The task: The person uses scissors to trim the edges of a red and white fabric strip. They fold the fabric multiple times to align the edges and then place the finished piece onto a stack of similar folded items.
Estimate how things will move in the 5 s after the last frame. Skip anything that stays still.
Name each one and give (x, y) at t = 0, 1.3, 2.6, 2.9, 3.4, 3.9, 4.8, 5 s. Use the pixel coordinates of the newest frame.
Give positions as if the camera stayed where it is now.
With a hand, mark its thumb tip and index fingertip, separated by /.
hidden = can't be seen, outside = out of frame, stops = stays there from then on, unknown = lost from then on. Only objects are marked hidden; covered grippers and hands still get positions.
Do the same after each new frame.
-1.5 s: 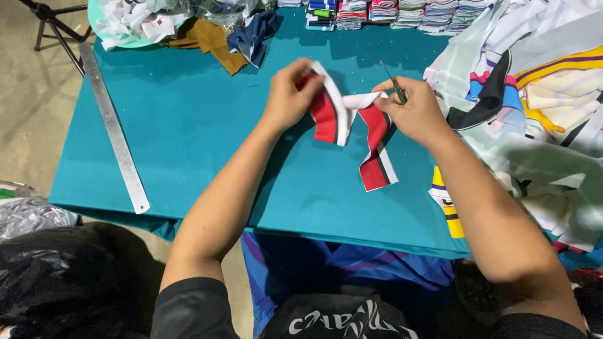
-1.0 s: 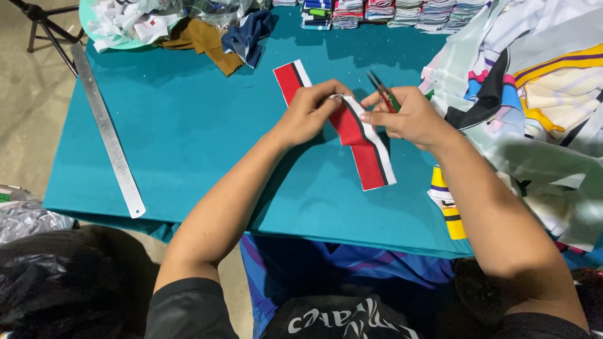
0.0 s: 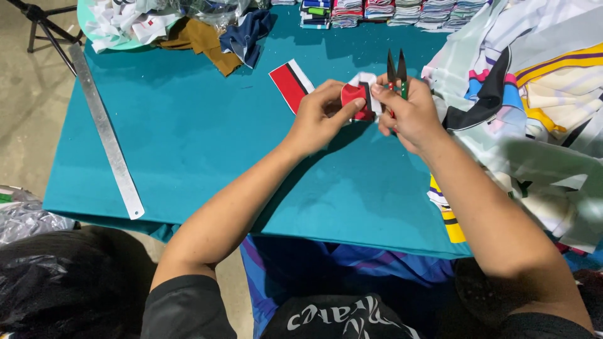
red, black and white fabric strip: (354, 98) (342, 107) (335, 107) (335, 107) (337, 108) (335, 96) (333, 110) (330, 114)
small thread snips scissors: (398, 77) (374, 92) (363, 97) (358, 96) (358, 95) (359, 95) (361, 110) (355, 116)
left hand: (360, 101)/(358, 104) (334, 91)/(352, 72) (334, 81)/(348, 68) (343, 84)/(344, 66) (347, 87)/(346, 66) (355, 93)/(350, 68) (321, 96)/(342, 56) (322, 110)/(355, 90)
right hand: (372, 86)/(372, 88) (377, 84)/(360, 91) (367, 97)/(353, 101) (362, 99)/(352, 100) (363, 100)/(354, 98) (364, 98)/(355, 97) (353, 115)/(354, 108) (358, 121)/(353, 115)

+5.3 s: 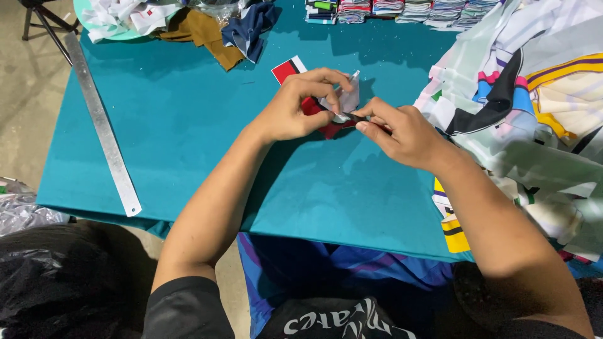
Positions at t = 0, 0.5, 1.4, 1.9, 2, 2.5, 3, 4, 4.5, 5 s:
red, black and white fabric strip: (334, 113) (337, 125) (349, 117) (341, 111) (340, 111) (342, 114) (342, 114) stops
small thread snips scissors: (361, 119) (375, 113) (382, 100) (376, 98) (372, 97) (368, 97) stops
left hand: (329, 112)/(337, 115) (348, 112)/(352, 107) (356, 99)/(355, 104) (352, 93)/(349, 87) (350, 91)/(350, 86) (354, 94)/(356, 87) (353, 93)/(356, 89) (355, 96)/(356, 91) stops
right hand: (365, 122)/(358, 118) (358, 122)/(356, 113) (367, 107)/(371, 111) (372, 95)/(363, 94) (371, 99)/(364, 94) (369, 98)/(362, 87) (371, 97)/(363, 89) (367, 101)/(362, 89) stops

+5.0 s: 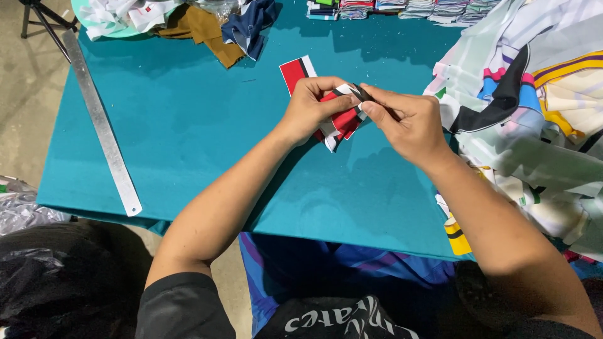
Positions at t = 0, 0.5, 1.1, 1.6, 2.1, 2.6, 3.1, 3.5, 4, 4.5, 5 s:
small thread snips scissors: (367, 97) (367, 96) (365, 99) (367, 98) (365, 97) (365, 99) (365, 98) (366, 100) (366, 97) (388, 83) (391, 96)
left hand: (356, 98)/(360, 93) (357, 98)/(360, 95) (360, 102)/(362, 98) (359, 103)/(362, 98) (363, 104)/(365, 99) (359, 99)/(360, 97) (359, 101)/(360, 97) (357, 101)/(359, 96) (357, 104)/(360, 100) (357, 92)/(359, 91) (335, 77)/(342, 80)
right hand: (368, 101)/(364, 88) (367, 102)/(364, 90) (364, 100)/(361, 87) (365, 101)/(363, 87) (368, 99)/(362, 89) (367, 103)/(363, 93) (368, 99)/(362, 89) (365, 106)/(363, 92) (369, 101)/(364, 90) (383, 87)/(383, 77) (365, 112)/(369, 114)

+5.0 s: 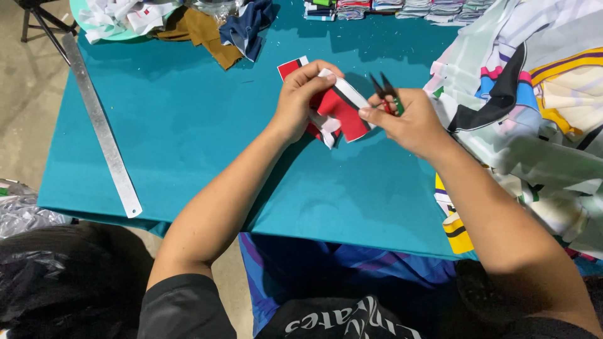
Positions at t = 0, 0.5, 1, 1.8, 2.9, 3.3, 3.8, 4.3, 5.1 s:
red, black and white fabric strip: (339, 109) (351, 112) (338, 117) (329, 108) (332, 111) stops
small thread snips scissors: (389, 95) (397, 91) (392, 92) (372, 97) stops
left hand: (333, 77)/(339, 79) (349, 96)/(360, 72) (353, 110)/(354, 105) (349, 83)/(349, 77) (351, 86)/(347, 78) stops
right hand: (363, 112)/(368, 114) (375, 111)/(376, 116) (372, 91)/(374, 108) (368, 94)/(355, 92) (365, 94)/(359, 84) stops

